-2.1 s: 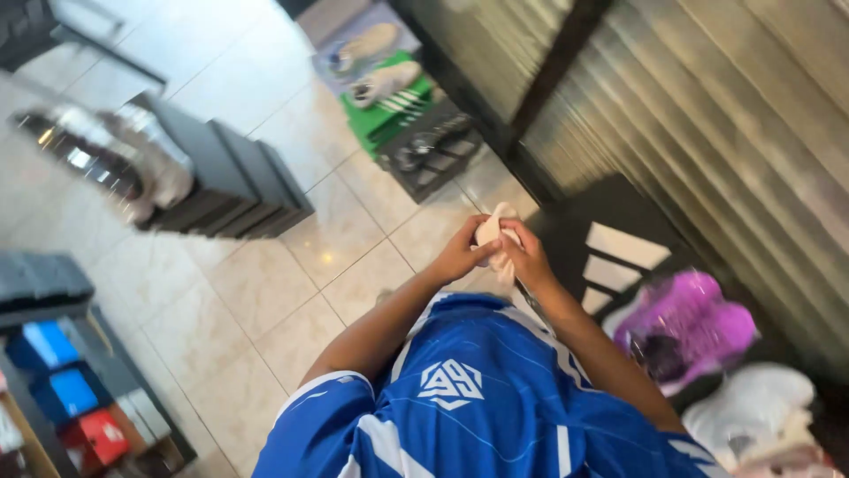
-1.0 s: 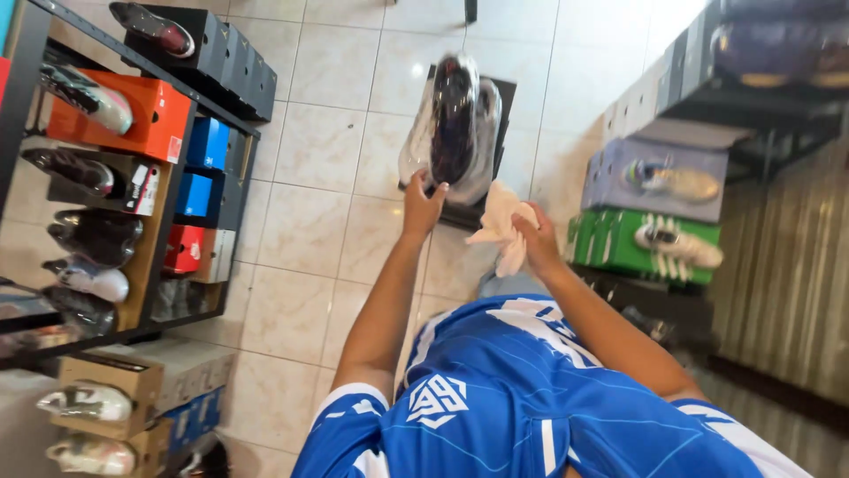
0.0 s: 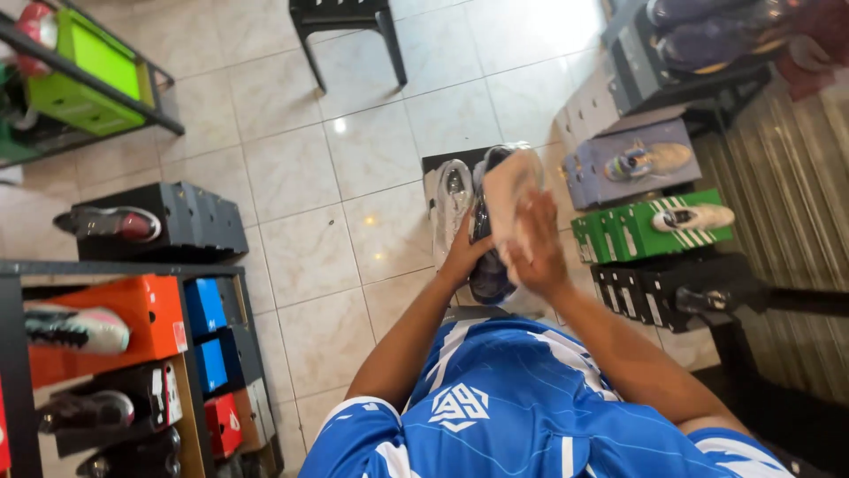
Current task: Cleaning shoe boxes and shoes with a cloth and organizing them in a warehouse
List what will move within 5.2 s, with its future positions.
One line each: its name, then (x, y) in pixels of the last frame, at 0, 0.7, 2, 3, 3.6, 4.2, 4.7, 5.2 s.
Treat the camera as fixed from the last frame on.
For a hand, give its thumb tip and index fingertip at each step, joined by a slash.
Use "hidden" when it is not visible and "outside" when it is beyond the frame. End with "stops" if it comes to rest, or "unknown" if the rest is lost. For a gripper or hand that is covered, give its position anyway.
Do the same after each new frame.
pale peach cloth: (512, 199) (801, 337) (757, 411) outside outside outside outside outside
dark plastic-wrapped sneaker: (491, 232) (660, 341) (665, 333) outside outside outside outside outside
left hand: (500, 238)/(479, 201) (644, 353)/(647, 303) (603, 323)/(638, 311) outside outside outside outside outside
right hand: (509, 240)/(521, 202) (740, 386)/(791, 347) (692, 412)/(743, 411) outside outside outside outside outside

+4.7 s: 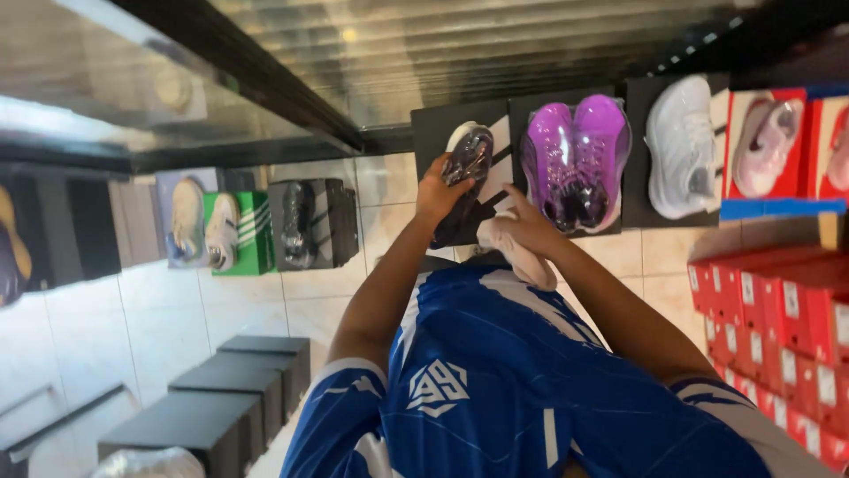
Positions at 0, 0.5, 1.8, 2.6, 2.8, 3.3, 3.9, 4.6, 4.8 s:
pale peach cloth: (515, 250) (508, 194) (510, 238) (469, 234) (363, 279) (184, 454) (98, 477) outside outside
dark plastic-wrapped sneaker: (463, 175) (466, 167) (465, 158) (460, 158) (460, 158) hidden hidden hidden hidden
left hand: (477, 181)/(452, 151) (470, 220)/(443, 172) (473, 173)/(443, 147) (431, 223)/(425, 200) (362, 277)/(349, 247) (179, 468)/(167, 459) outside outside outside
right hand: (488, 225)/(495, 183) (485, 174)/(484, 130) (487, 225)/(486, 183) (453, 214)/(444, 199) (336, 284)/(324, 258) (211, 472)/(179, 439) outside/(88, 476) outside outside

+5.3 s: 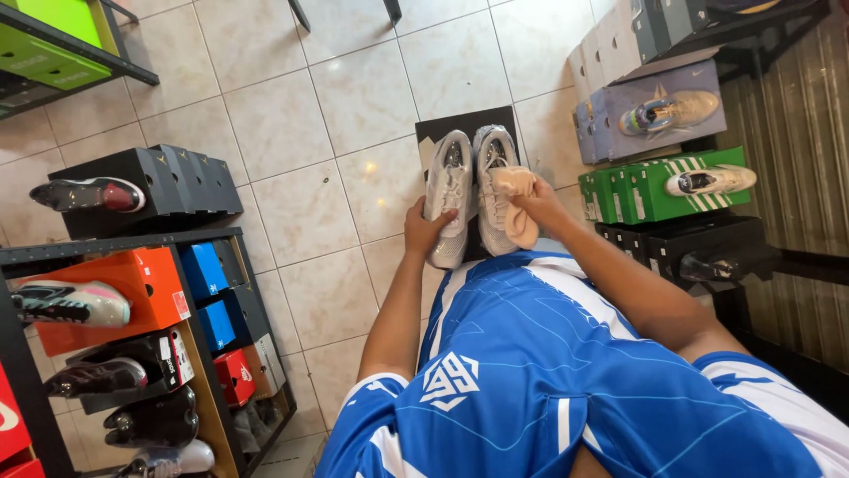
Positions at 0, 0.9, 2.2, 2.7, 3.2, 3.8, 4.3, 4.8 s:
pale peach cloth: (515, 200) (508, 151) (576, 160) (499, 92) (549, 181) (419, 219) (582, 226) (668, 445)
white plastic-wrapped sneaker: (448, 197) (499, 171) (540, 166) (463, 226) (463, 176) (388, 224) (463, 256) (652, 310)
left hand: (462, 212)/(429, 194) (490, 208)/(470, 151) (553, 222)/(499, 177) (422, 260)/(415, 206) (387, 259)/(376, 178) (352, 240)/(400, 200) (405, 278)/(448, 246) (626, 363)/(595, 291)
right hand: (508, 203)/(515, 184) (522, 219)/(501, 184) (569, 248)/(550, 193) (493, 179)/(483, 147) (521, 209)/(521, 172) (416, 287)/(423, 236) (550, 297)/(535, 294) (647, 452)/(675, 427)

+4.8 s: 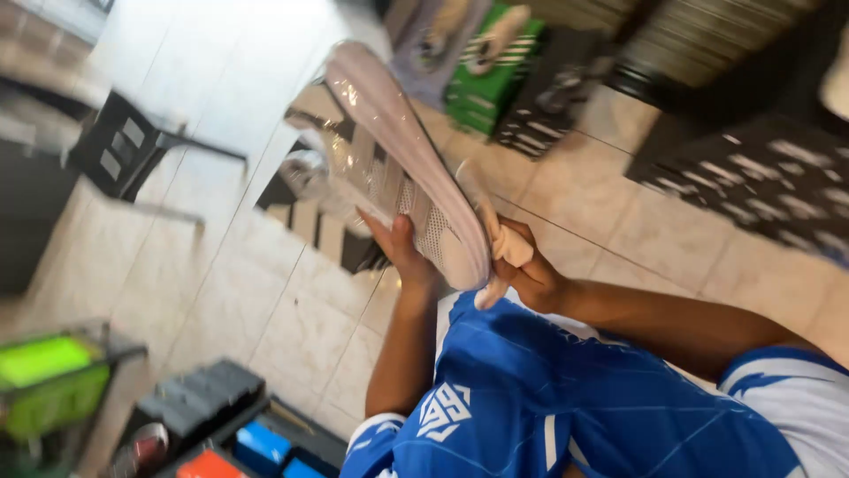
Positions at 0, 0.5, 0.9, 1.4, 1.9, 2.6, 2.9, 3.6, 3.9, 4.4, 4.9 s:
pale peach cloth: (501, 242) outside outside outside outside outside (841, 211) (489, 221) (408, 182) (379, 193) (271, 189)
white plastic-wrapped sneaker: (398, 170) outside outside outside outside outside outside hidden hidden hidden hidden
white plastic-wrapped sneaker: (336, 193) (336, 193) (336, 193) (336, 193) (336, 193) (336, 193) (336, 193) (336, 193) (341, 196) (351, 203) (307, 202)
left hand: (401, 220)/(360, 196) (844, 308)/outside outside outside outside outside (795, 238)/(774, 220) (471, 265)/(457, 260) (370, 216)/(350, 228) (356, 202)/(339, 220) (291, 223)/(282, 215)
right hand: (496, 261)/(491, 225) outside outside outside outside outside (843, 218)/(817, 179) (482, 226)/(462, 199) (384, 182)/(373, 167) (351, 197)/(349, 186) (290, 237)/(261, 209)

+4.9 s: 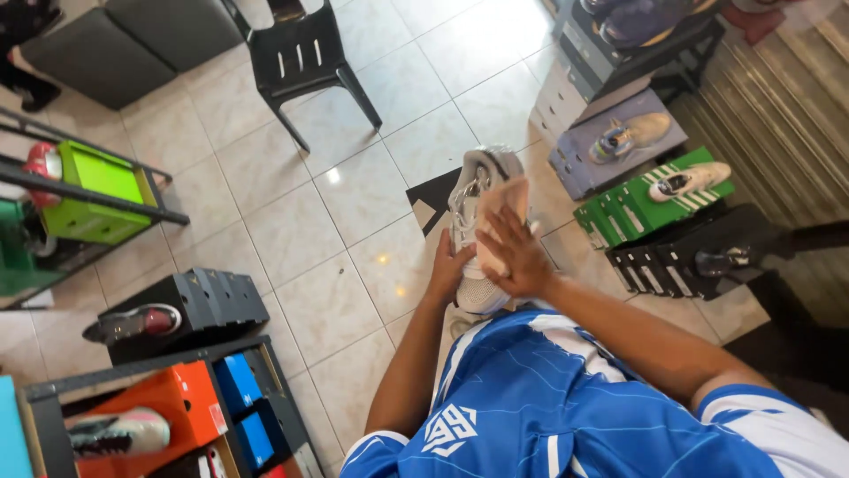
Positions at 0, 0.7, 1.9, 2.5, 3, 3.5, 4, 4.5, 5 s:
pale peach cloth: (500, 216) (531, 165) (480, 164) (507, 267) (543, 273) (680, 225) (742, 209) (740, 419) outside
white plastic-wrapped sneaker: (483, 228) (476, 248) (455, 245) (438, 231) (482, 216) (582, 212) (643, 223) (729, 292) outside
left hand: (479, 247)/(468, 231) (453, 290)/(449, 228) (455, 274)/(423, 213) (405, 265)/(412, 223) (459, 268)/(427, 199) (576, 243)/(601, 216) (638, 280)/(641, 229) (662, 339)/(711, 266) outside
right hand: (483, 265)/(479, 227) (509, 185)/(512, 130) (452, 186)/(450, 130) (494, 219)/(479, 197) (533, 292)/(549, 236) (668, 258)/(692, 238) (717, 259)/(735, 233) (789, 415)/(785, 350) outside

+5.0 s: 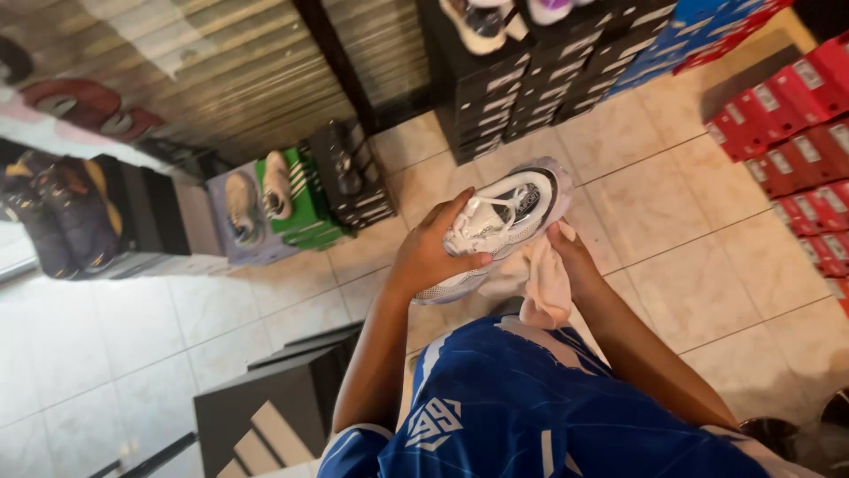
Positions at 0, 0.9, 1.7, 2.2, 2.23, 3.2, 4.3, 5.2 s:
pale peach cloth: (535, 279) (599, 68) outside outside outside outside (375, 385) (266, 439)
white plastic-wrapped sneaker: (494, 226) outside outside outside outside outside hidden hidden
left hand: (489, 268)/(469, 192) outside outside outside outside outside (375, 389)/(355, 400) (296, 457)/(301, 459)
right hand: (548, 225)/(539, 206) (607, 26)/(599, 22) outside outside outside outside (397, 373)/(354, 366) (278, 439)/(250, 456)

